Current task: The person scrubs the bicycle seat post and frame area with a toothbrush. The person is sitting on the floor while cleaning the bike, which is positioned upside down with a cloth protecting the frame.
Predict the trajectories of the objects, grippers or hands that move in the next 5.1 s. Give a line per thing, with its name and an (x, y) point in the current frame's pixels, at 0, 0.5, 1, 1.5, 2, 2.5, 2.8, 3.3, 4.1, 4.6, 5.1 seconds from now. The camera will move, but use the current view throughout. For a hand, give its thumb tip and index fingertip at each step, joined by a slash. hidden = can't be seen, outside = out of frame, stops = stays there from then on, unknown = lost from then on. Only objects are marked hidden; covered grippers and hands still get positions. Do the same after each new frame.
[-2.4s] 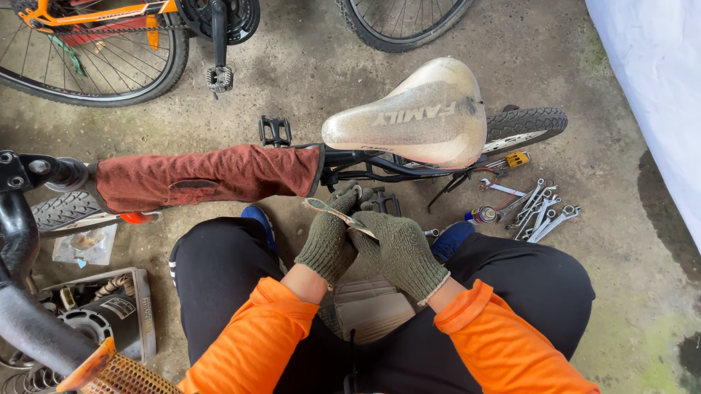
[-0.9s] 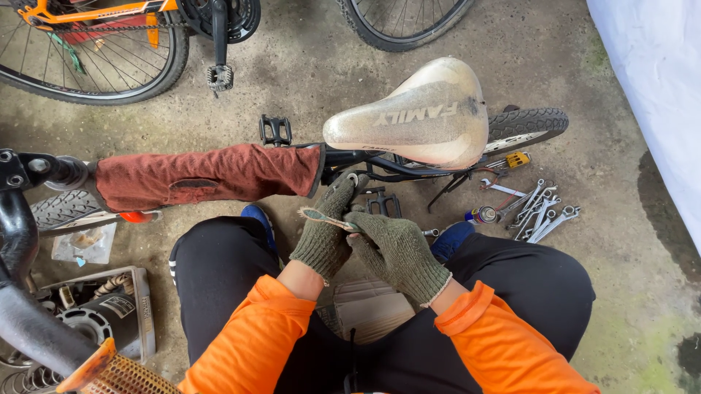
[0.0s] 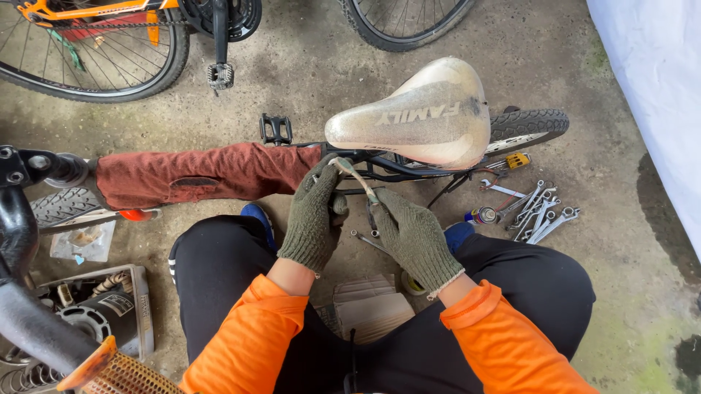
worn beige toothbrush: (365, 185) (371, 180) (368, 183) (367, 182) (366, 181) (369, 181) (364, 184) (367, 182) (351, 212) (388, 182) (400, 187)
left hand: (330, 161)/(334, 153) (343, 166)/(348, 151) (342, 161)/(353, 160) (341, 166)/(346, 154) (341, 166)/(348, 165) (348, 170)/(356, 172) (333, 158)/(338, 155) (335, 150)/(346, 156) (350, 187)/(368, 180) (347, 188)/(346, 187) (362, 192)/(352, 216)
right hand: (375, 211)/(379, 193) (383, 212)/(377, 194) (379, 213)/(372, 198) (379, 216)/(372, 198) (376, 215)/(372, 197) (363, 212)/(367, 204) (367, 215)/(370, 193) (376, 214)/(373, 199) (360, 233)/(362, 223) (377, 208)/(377, 204) (388, 203)/(389, 193)

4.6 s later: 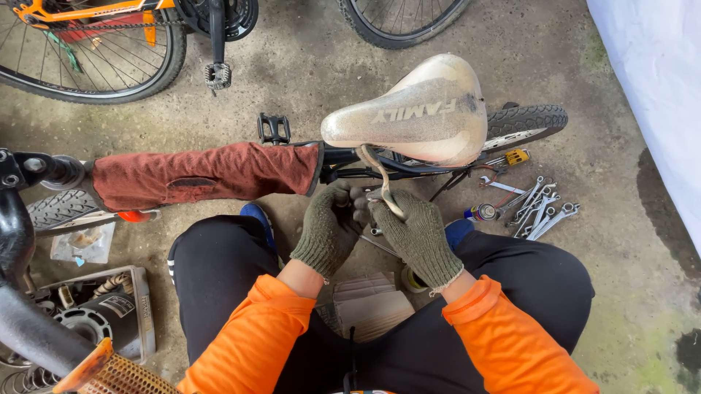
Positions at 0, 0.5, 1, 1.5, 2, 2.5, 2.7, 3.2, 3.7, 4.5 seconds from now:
worn beige toothbrush: (384, 181) (396, 186) (387, 193) (375, 173) (360, 184) (357, 186) (357, 183) (352, 196) (363, 192) (361, 189)
left hand: (343, 187)/(343, 186) (358, 192)/(348, 216) (369, 197)/(373, 202) (323, 172)/(332, 195) (325, 173)/(321, 194) (327, 176)/(330, 179) (332, 174)/(332, 190) (327, 174)/(342, 163) (336, 181)/(344, 193) (341, 181)/(353, 190)
right hand: (373, 208)/(374, 203) (384, 202)/(385, 192) (386, 207)/(388, 192) (388, 203)/(381, 173) (377, 215)/(369, 198) (374, 224)/(363, 205) (368, 224)/(360, 210) (356, 242)/(343, 230) (365, 234)/(359, 221) (368, 236)/(365, 215)

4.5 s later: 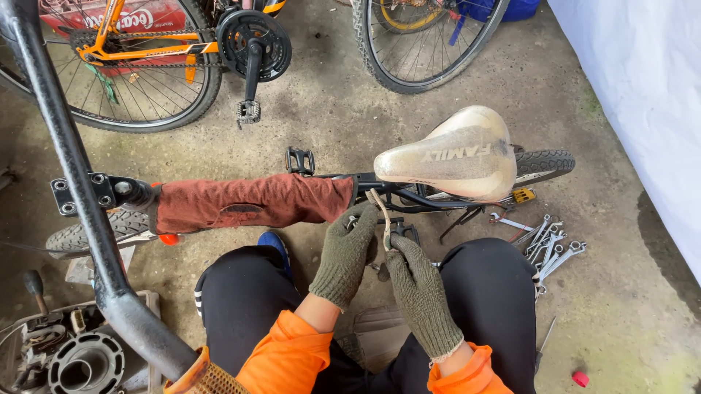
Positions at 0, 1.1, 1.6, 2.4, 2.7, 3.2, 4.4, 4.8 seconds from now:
left hand: (369, 210)/(379, 218) (367, 205)/(376, 206) (364, 205)/(376, 203) (371, 208)/(381, 210) (364, 206)/(377, 205) (356, 200)/(368, 196) (357, 208)/(368, 210) (368, 205)/(377, 203)

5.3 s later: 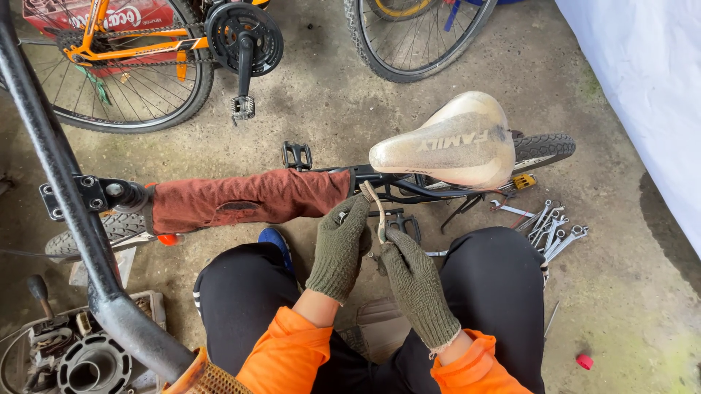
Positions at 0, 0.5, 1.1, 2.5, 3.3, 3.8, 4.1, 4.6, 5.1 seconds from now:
left hand: (361, 202)/(367, 216) (349, 198)/(362, 195) (360, 200)/(370, 209) (344, 199)/(356, 203) (351, 201)/(362, 211) (354, 196)/(364, 203) (357, 201)/(366, 216) (343, 196)/(357, 195) (352, 201)/(363, 200)

